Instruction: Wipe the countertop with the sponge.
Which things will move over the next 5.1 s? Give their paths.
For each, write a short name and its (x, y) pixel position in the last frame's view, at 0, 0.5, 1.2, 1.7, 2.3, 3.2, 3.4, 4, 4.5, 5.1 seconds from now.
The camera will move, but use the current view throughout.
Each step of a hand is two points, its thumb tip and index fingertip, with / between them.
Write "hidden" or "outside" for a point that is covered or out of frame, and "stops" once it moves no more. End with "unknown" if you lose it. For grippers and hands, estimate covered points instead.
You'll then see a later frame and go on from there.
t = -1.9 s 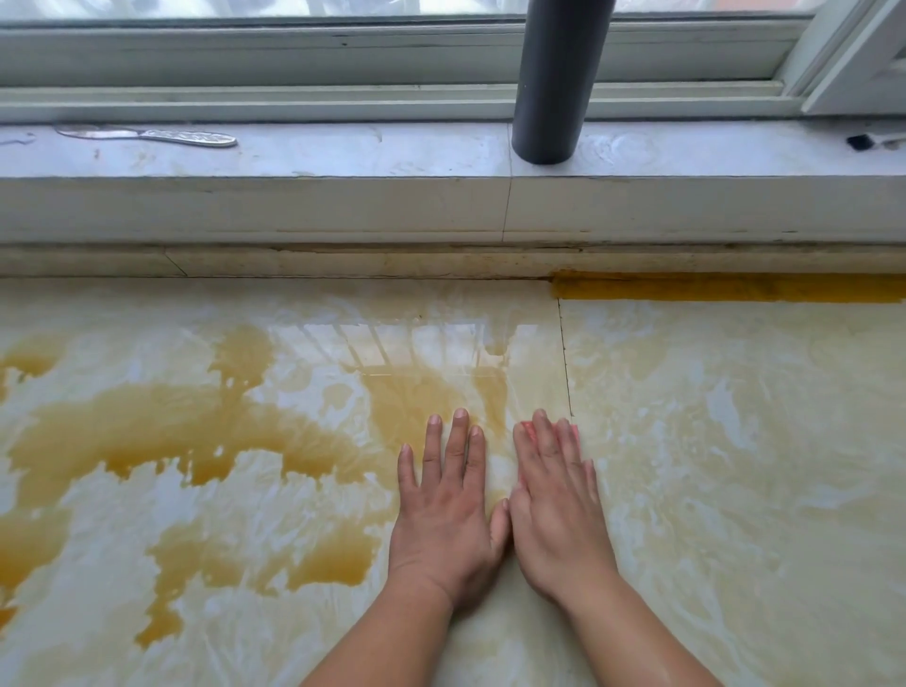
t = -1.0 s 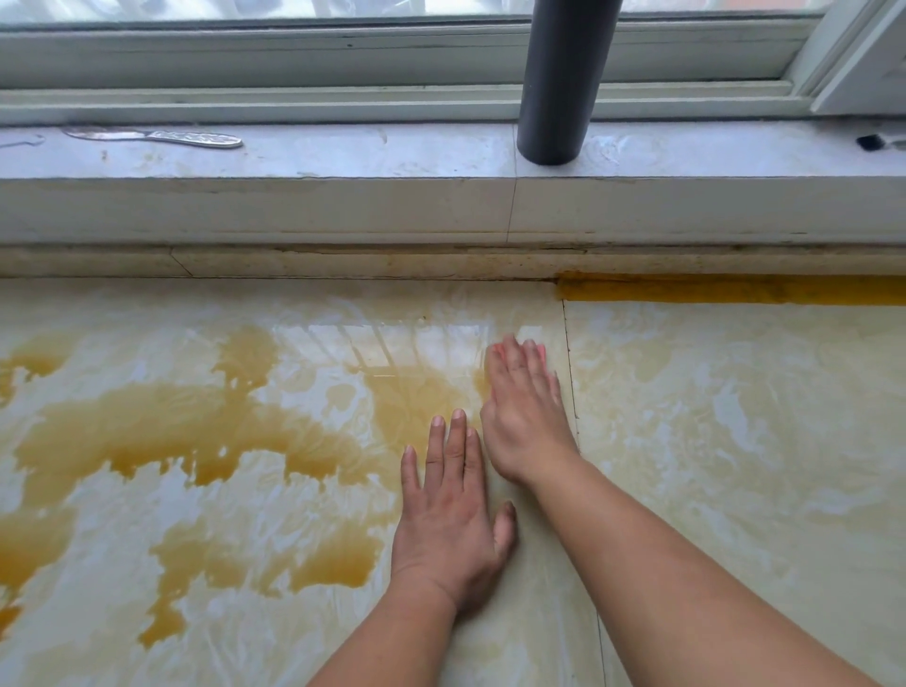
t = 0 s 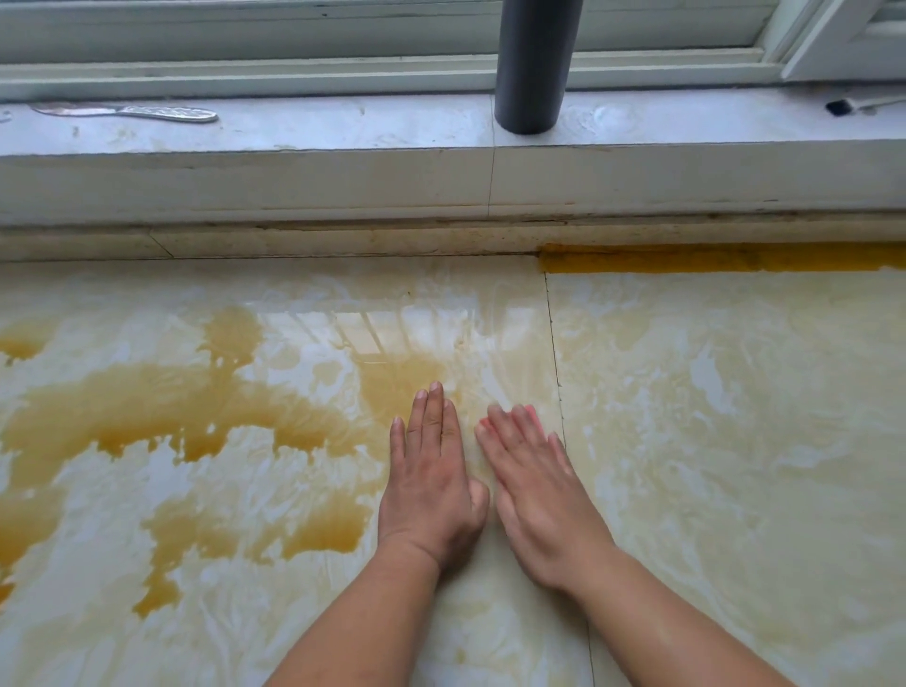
pink sponge: (515, 429) (525, 466) (475, 474) (454, 426) (474, 353) (490, 303) (520, 275) (487, 285) (429, 292) (414, 292)
left hand: (468, 470)/(442, 392) (457, 443)/(437, 387) (403, 429)/(381, 369) (401, 428)/(382, 369) (402, 331)/(376, 281) (403, 333)/(376, 279) (403, 333)/(377, 279) (400, 335)/(377, 277) (344, 324)/(326, 274) (344, 325)/(326, 275)
right hand: (503, 486)/(481, 420) (506, 514)/(499, 443) (449, 534)/(444, 459) (432, 478)/(426, 410) (450, 387)/(453, 333) (472, 327)/(469, 284) (495, 297)/(501, 257) (466, 302)/(467, 268) (411, 302)/(414, 265) (408, 320)/(391, 278)

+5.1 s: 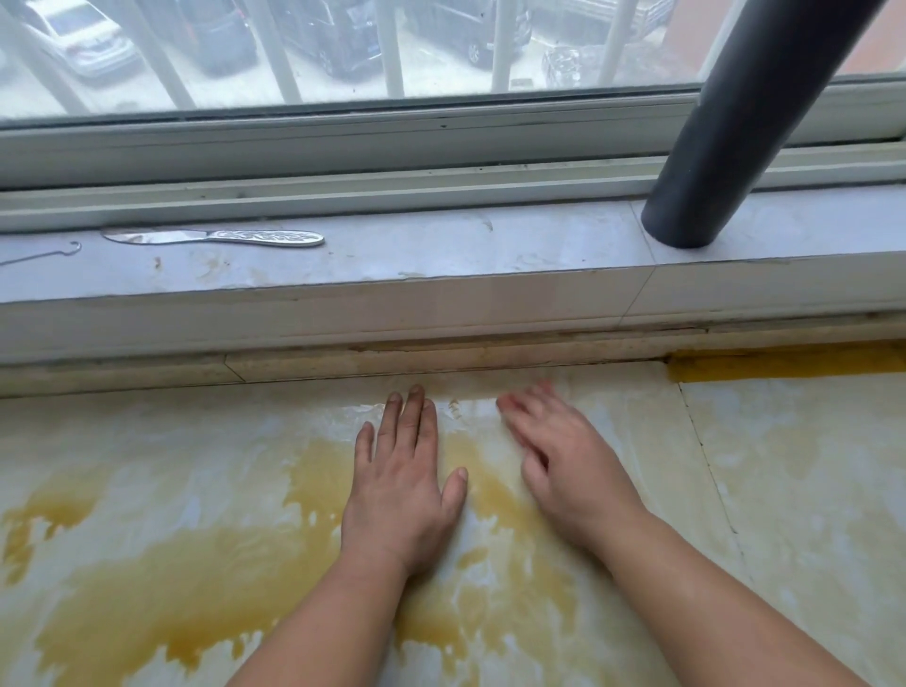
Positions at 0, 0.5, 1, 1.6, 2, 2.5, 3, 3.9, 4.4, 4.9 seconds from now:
pink sponge: (535, 416) (559, 395) (586, 395) (502, 451) (499, 465) (530, 545) (549, 608) (599, 627) (492, 541) (469, 492)
left hand: (460, 465)/(425, 396) (459, 465)/(426, 395) (460, 464)/(425, 396) (445, 468)/(423, 398) (439, 469)/(423, 399) (455, 469)/(430, 407) (475, 593)/(435, 507) (475, 589)/(433, 506) (457, 586)/(419, 505) (444, 588)/(414, 505)
right hand: (531, 451)/(505, 399) (542, 419)/(534, 372) (566, 417)/(562, 370) (478, 500)/(466, 437) (484, 524)/(463, 459) (512, 616)/(495, 536) (528, 684)/(514, 585) outside/(566, 605) (473, 601)/(461, 525) (459, 544)/(437, 478)

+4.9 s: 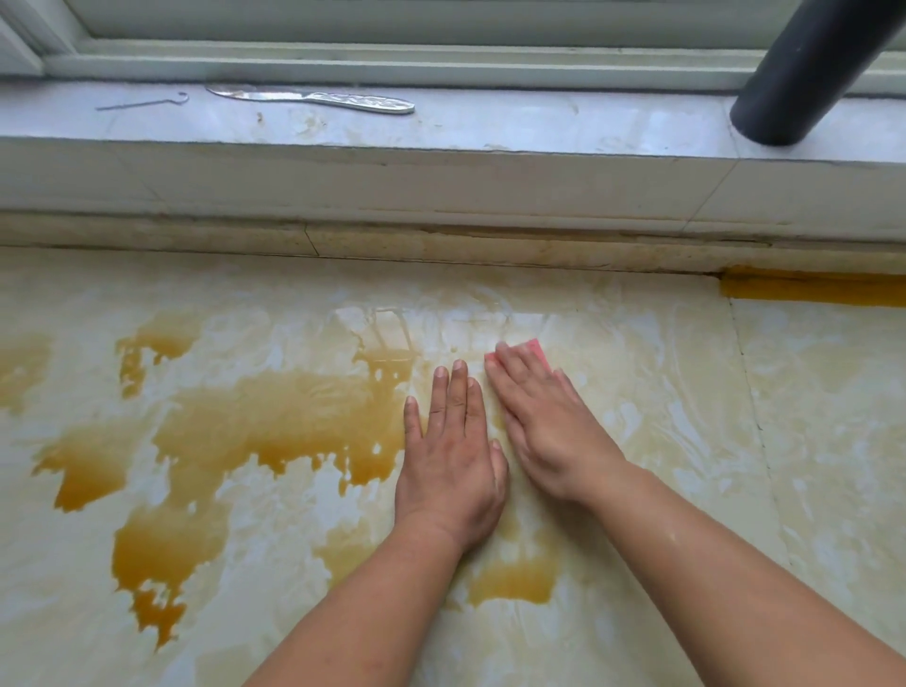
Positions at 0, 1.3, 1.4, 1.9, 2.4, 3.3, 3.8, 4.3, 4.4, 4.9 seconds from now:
pink sponge: (521, 365) (540, 379) (537, 359) (586, 565) (541, 527) (534, 485) (550, 563) (649, 538) (664, 620) (628, 671)
left hand: (493, 437)/(468, 374) (493, 436)/(467, 372) (493, 437)/(467, 373) (487, 498)/(466, 421) (486, 583)/(459, 493) (488, 583)/(461, 490) (487, 584)/(461, 490) (485, 585)/(460, 489) (484, 585)/(458, 491) (480, 576)/(459, 488)
right hand: (507, 407)/(492, 352) (524, 426)/(512, 365) (522, 399)/(511, 341) (552, 631)/(558, 547) (510, 583)/(515, 501) (511, 538)/(508, 465) (517, 621)/(522, 540) (612, 584)/(626, 507) (630, 679)/(638, 594) outside/(604, 648)

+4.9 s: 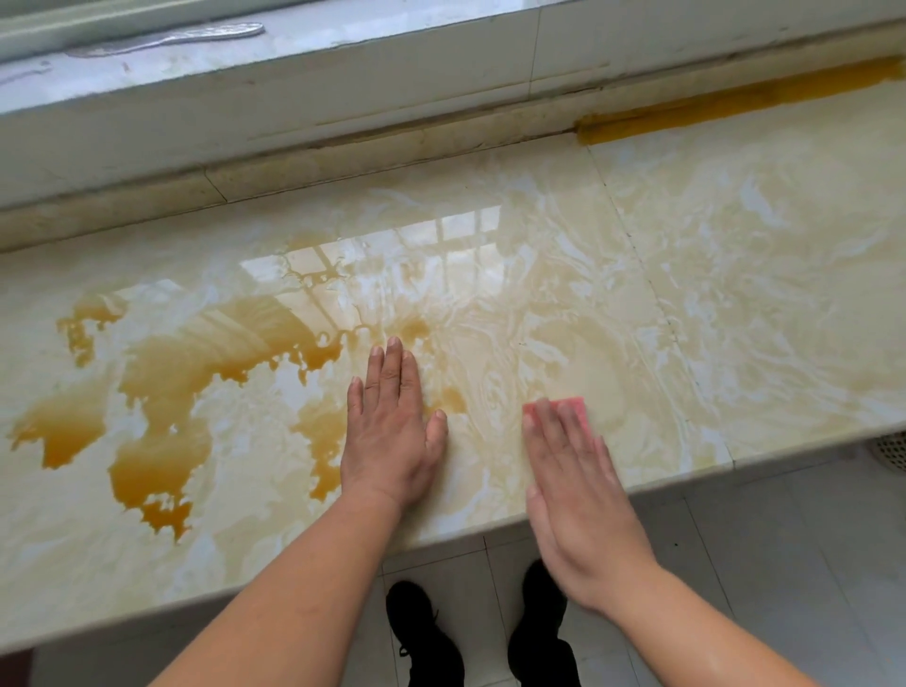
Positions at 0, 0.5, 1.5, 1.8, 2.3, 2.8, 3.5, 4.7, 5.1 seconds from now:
pink sponge: (559, 422) (474, 450) (436, 377) hidden hidden hidden (359, 228) (345, 203) (390, 192)
left hand: (436, 405)/(401, 344) (396, 421)/(365, 361) (376, 418)/(355, 353) (323, 336)/(283, 287) (329, 334)/(283, 285) (332, 334)/(286, 286) (330, 333)/(285, 284) (317, 246)/(299, 207) (325, 248)/(299, 207)
right hand: (538, 486)/(538, 413) (458, 520)/(451, 447) (421, 429)/(410, 373) (403, 334)/(399, 284) (387, 265)/(402, 223) (409, 262)/(419, 217) (342, 252)/(337, 207) (320, 221)/(314, 198) (367, 212)/(365, 190)

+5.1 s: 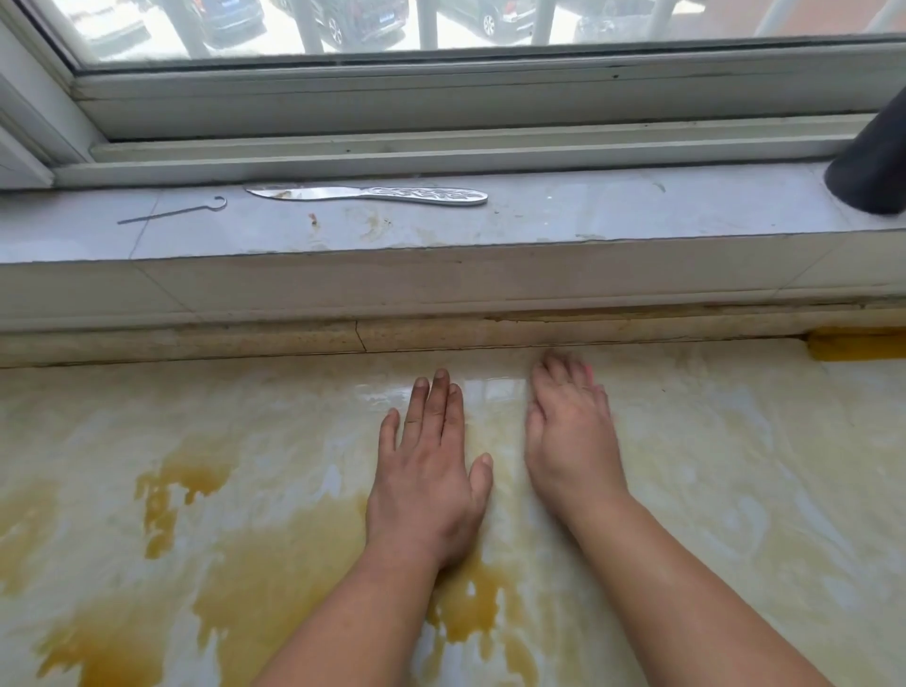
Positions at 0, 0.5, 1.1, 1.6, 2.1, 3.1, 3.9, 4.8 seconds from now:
pink sponge: (568, 382) (543, 386) (524, 388) (557, 398) (683, 476) (492, 602) (486, 548) (503, 546)
left hand: (483, 451)/(452, 380) (482, 451)/(452, 381) (482, 449)/(452, 381) (481, 451)/(451, 380) (480, 452)/(451, 384) (413, 623)/(378, 525) stops
right hand: (536, 403)/(531, 366) (511, 410)/(508, 367) (494, 415)/(489, 369) (529, 423)/(527, 375) (639, 493)/(651, 433) (452, 651)/(451, 565) (448, 582)/(454, 505) (473, 589)/(470, 509)

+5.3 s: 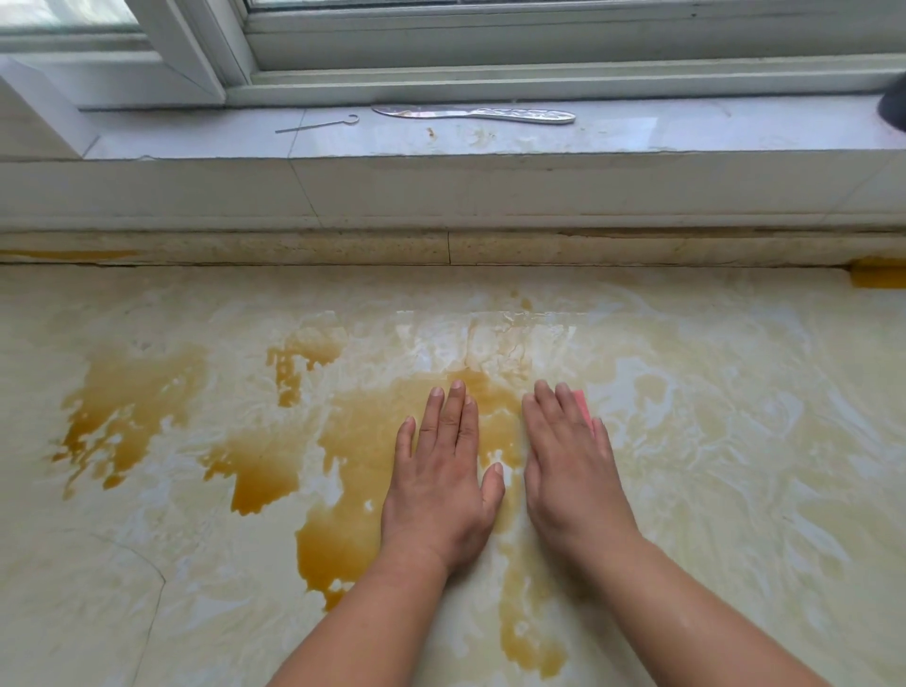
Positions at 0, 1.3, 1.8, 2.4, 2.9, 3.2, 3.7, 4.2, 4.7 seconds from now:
pink sponge: (562, 415) (545, 355) (537, 336) (548, 365) (607, 593) (575, 554) (525, 547) (518, 535) (522, 492)
left hand: (496, 459)/(464, 392) (486, 413)/(459, 351) (489, 372)/(461, 316) (488, 370)/(460, 317) (483, 411)/(460, 351) (430, 475)/(404, 410) (427, 482)/(398, 414) stops
right hand: (532, 447)/(529, 389) (520, 380)/(517, 329) (508, 368)/(508, 316) (522, 395)/(515, 349) (580, 647)/(565, 576) (537, 601)/(543, 523) (492, 593)/(495, 515) (486, 587)/(487, 509) (491, 531)/(495, 462)

